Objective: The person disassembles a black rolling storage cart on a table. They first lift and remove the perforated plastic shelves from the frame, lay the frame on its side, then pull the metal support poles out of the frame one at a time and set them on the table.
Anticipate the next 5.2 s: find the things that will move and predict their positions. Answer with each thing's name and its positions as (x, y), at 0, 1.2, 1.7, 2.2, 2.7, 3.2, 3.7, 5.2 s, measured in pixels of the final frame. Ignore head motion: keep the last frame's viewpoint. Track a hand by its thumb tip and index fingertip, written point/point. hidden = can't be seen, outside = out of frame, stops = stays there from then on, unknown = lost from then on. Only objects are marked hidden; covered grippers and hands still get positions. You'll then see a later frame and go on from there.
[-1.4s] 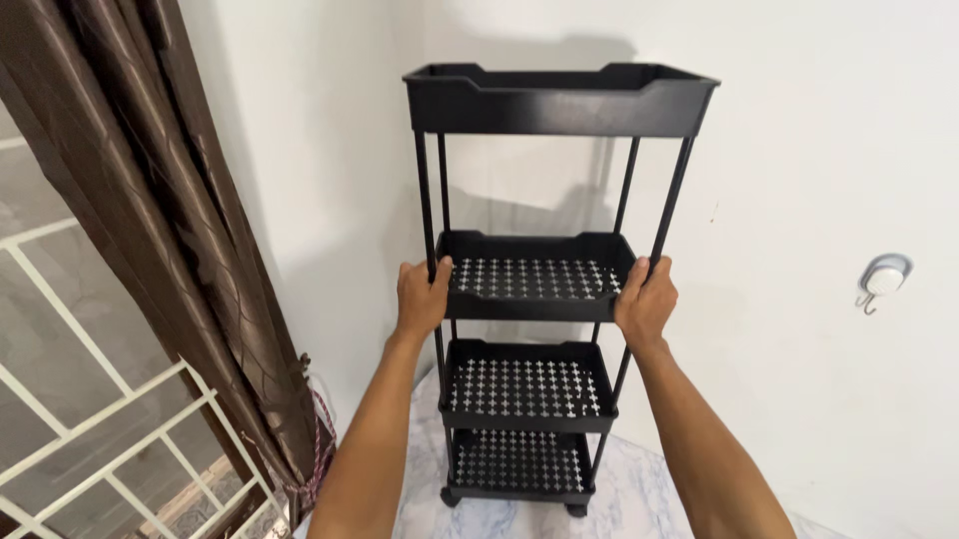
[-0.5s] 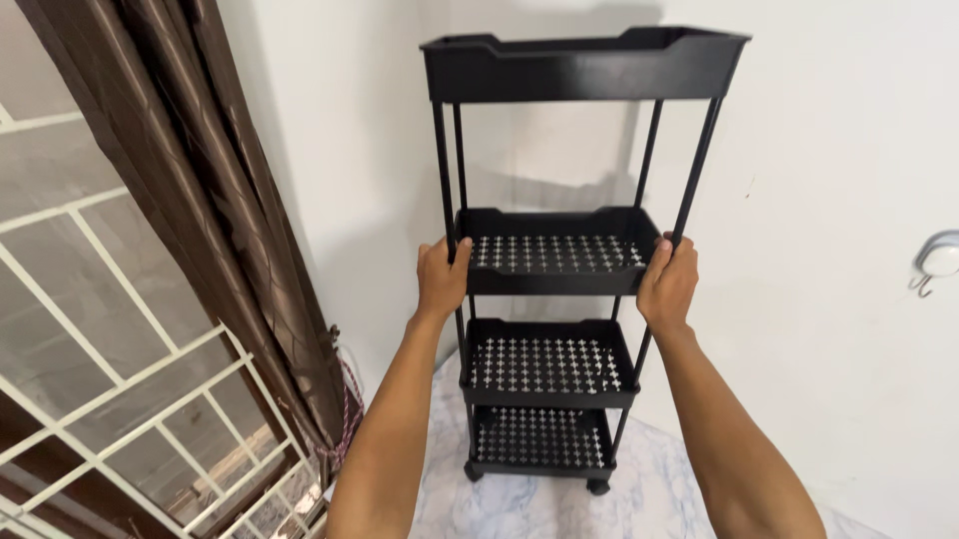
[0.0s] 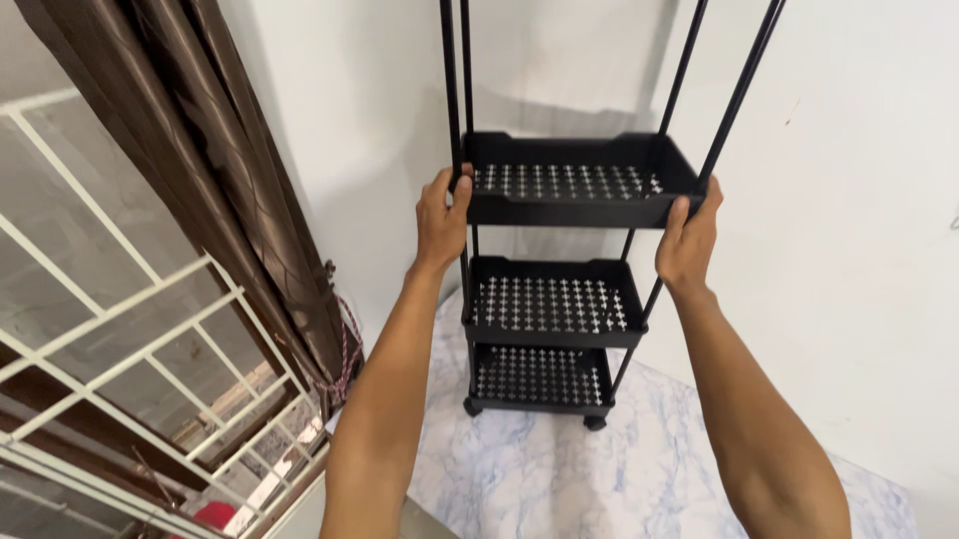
black four-tier rolling cart: (562, 240) (542, 269) (523, 270) (536, 295) (542, 274) (548, 267) (569, 250) (600, 220)
left hand: (468, 179)/(468, 169) (483, 232)/(470, 215) (548, 238)/(524, 221) (474, 208)/(453, 173) (467, 210)/(478, 187) (481, 220)/(480, 194) (494, 187)/(486, 163) (514, 104)/(510, 57)
right hand: (684, 200)/(710, 174) (633, 256)/(671, 220) (516, 297)/(515, 274) (564, 324)/(573, 286) (599, 298)/(601, 266) (610, 281)/(604, 256) (654, 211)/(679, 171) (655, 101)/(697, 39)

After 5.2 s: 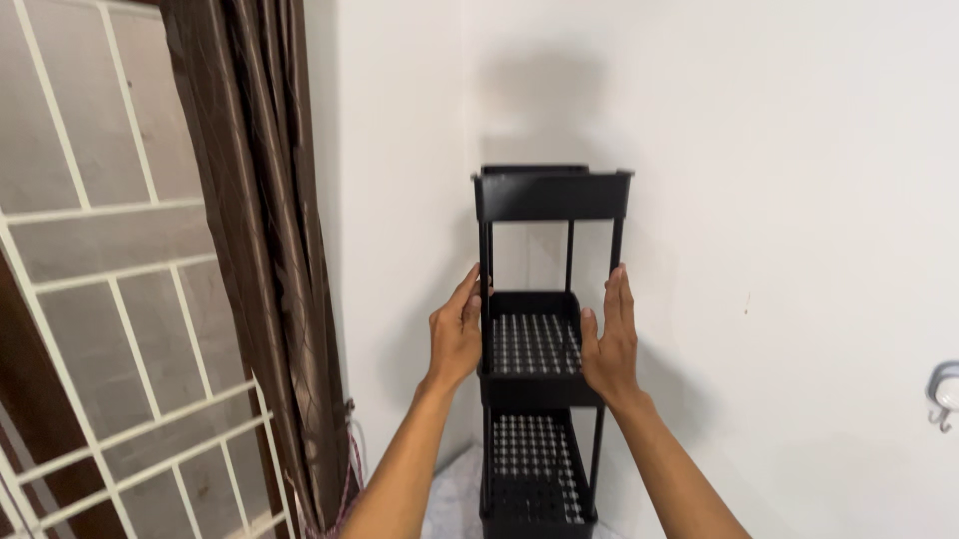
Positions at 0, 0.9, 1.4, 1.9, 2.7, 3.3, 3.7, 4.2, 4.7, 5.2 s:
black four-tier rolling cart: (539, 397) (540, 438) (529, 427) (516, 437) (514, 459) (496, 464) (491, 444) (452, 428) (473, 391) (476, 431)
left hand: (478, 296)/(479, 264) (480, 455)/(486, 427) (481, 521)/(486, 493) outside/(536, 534) (506, 466)/(516, 448) (407, 416)/(384, 385) (393, 399)/(383, 369) (364, 262)/(355, 230) (396, 259)/(382, 226) (386, 357)/(377, 318)
right hand: (590, 306)/(618, 266) (603, 484)/(619, 450) (593, 535)/(599, 512) (610, 509)/(613, 498) (615, 530)/(608, 532) (607, 464)/(628, 432) (621, 435)/(631, 409) (605, 263)/(621, 230) (599, 281)/(622, 247) (592, 392)/(618, 356)

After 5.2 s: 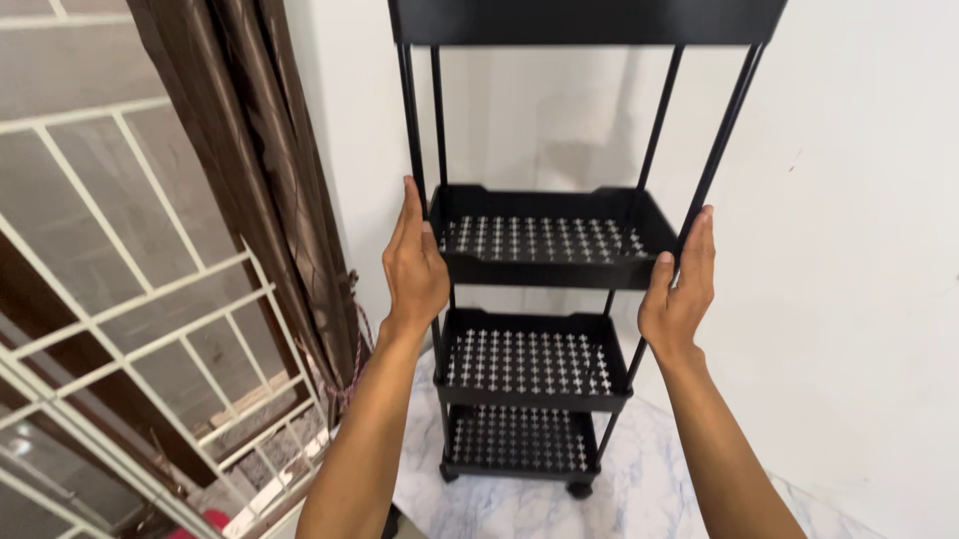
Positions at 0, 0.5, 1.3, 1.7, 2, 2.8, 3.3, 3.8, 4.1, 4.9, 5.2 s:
black four-tier rolling cart: (539, 299) (552, 295) (598, 311) (619, 316) (634, 344) (640, 425) (636, 465) (622, 471) (620, 466) (614, 444) (618, 455)
left hand: (423, 224)/(407, 177) (450, 311)/(433, 270) (482, 335)/(479, 318) (505, 352)/(505, 342) (533, 393)/(534, 395) (594, 508)/(595, 506) (590, 532)/(592, 533) (573, 536)/(575, 530) (512, 524)/(497, 507) (394, 375)/(398, 369) (408, 336)/(406, 329)
right hand: (668, 251)/(704, 209) (660, 344)/(684, 315) (719, 356)/(713, 337) (749, 348)/(750, 332) (743, 349)/(742, 337) (674, 417)/(666, 400) (638, 459)/(634, 446) (616, 470)/(613, 459) (599, 469)/(599, 455) (448, 380)/(451, 356) (427, 362)/(438, 361)

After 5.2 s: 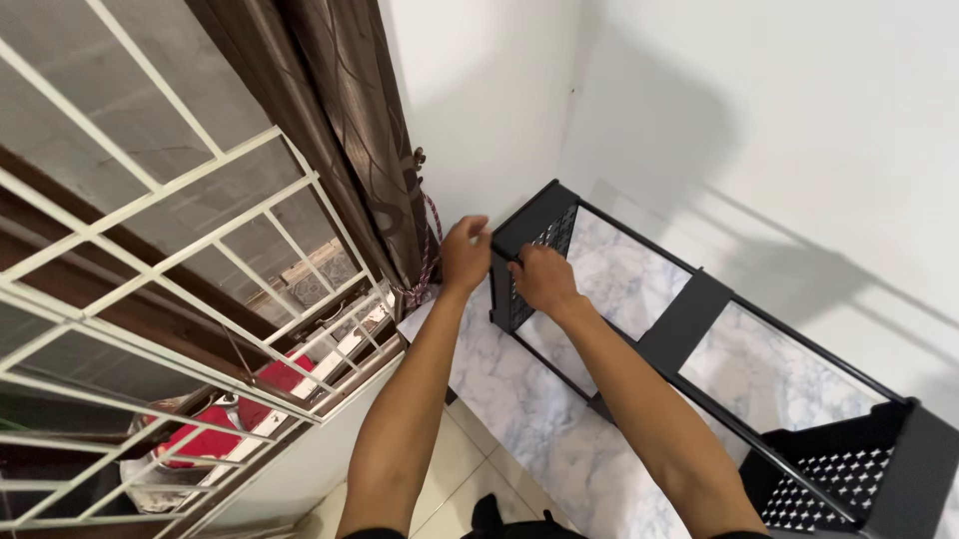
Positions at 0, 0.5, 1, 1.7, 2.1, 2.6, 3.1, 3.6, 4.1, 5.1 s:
black four-tier rolling cart: (742, 404) (743, 394) (736, 391) (740, 392) (738, 388) (736, 393) (733, 393) (734, 387) (732, 394) (809, 443)
left hand: (485, 230)/(483, 221) (511, 215)/(506, 227) (511, 209)/(504, 229) (508, 210)/(502, 229) (505, 209)/(500, 231) (506, 209)/(501, 228) (505, 208)/(499, 229) (500, 210)/(496, 230) (501, 215)/(494, 233) (551, 249)/(542, 270)
right hand: (511, 267)/(523, 265) (511, 267)/(527, 265) (511, 262)/(527, 266) (508, 262)/(528, 270) (506, 263)/(526, 272) (506, 262)/(527, 273) (504, 264)/(525, 276) (501, 267)/(519, 275) (508, 258)/(517, 275) (645, 320)/(673, 334)

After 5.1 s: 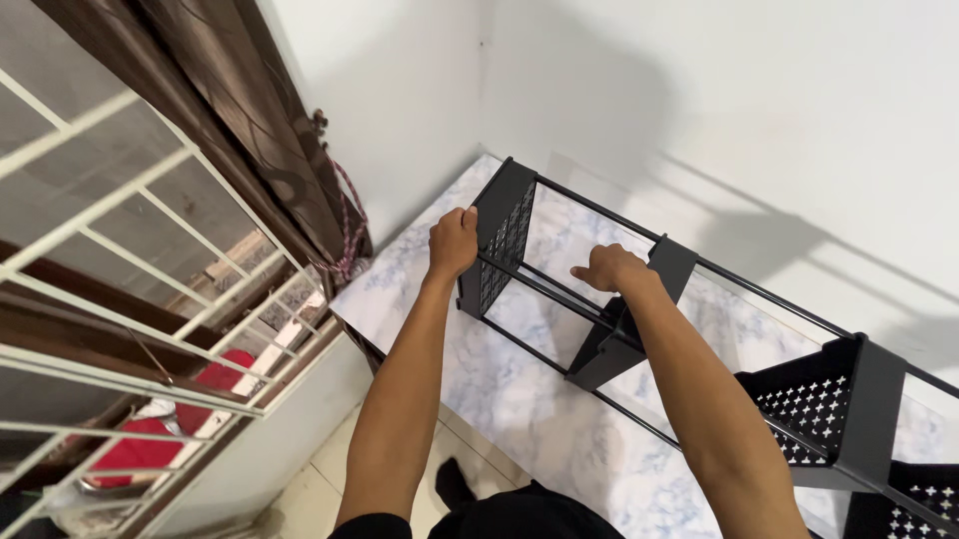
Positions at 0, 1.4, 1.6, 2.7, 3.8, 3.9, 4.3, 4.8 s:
black four-tier rolling cart: (722, 367) (795, 414) (789, 414) (791, 414) (813, 450) (808, 459) (779, 462) (776, 470)
left hand: (472, 207)/(468, 230) (550, 226)/(536, 206) (554, 226)/(551, 209) (554, 219)/(552, 211) (531, 290)/(516, 269) (511, 307)/(510, 304) (501, 338)/(495, 345) (502, 337)/(495, 337)
right hand: (573, 270)/(602, 281) (566, 242)/(580, 239) (568, 243)/(579, 239) (566, 238)/(582, 242) (677, 355)/(696, 335) (675, 381)/(702, 364) (662, 408)/(693, 376) (688, 398)/(713, 353)

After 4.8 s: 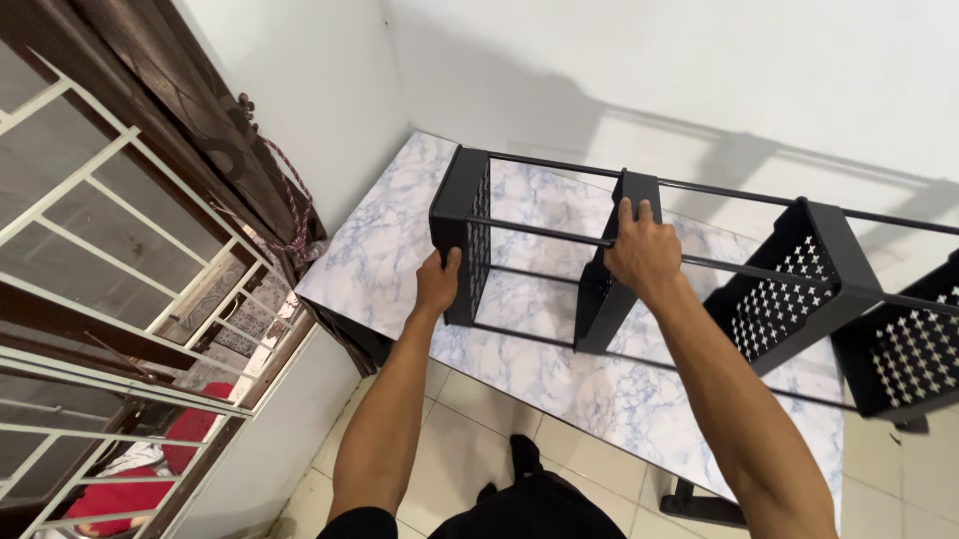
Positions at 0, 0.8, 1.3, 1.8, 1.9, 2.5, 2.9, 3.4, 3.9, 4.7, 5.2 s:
black four-tier rolling cart: (701, 281) (694, 265) (690, 253) (689, 259) (690, 262) (683, 255) stops
left hand: (459, 246)/(455, 254) (458, 214)/(455, 218) (458, 230)/(454, 246) (464, 234)/(463, 247) (463, 233)/(463, 246) (463, 224)/(462, 237) (457, 229)/(453, 234) (452, 237)/(456, 263) stops
right hand: (620, 246)/(630, 202) (610, 165)/(625, 156) (612, 165)/(625, 162) (606, 181)/(625, 180) (605, 183)/(624, 181) (593, 175)/(605, 151) (475, 273)/(481, 273) (472, 278)/(485, 275) stops

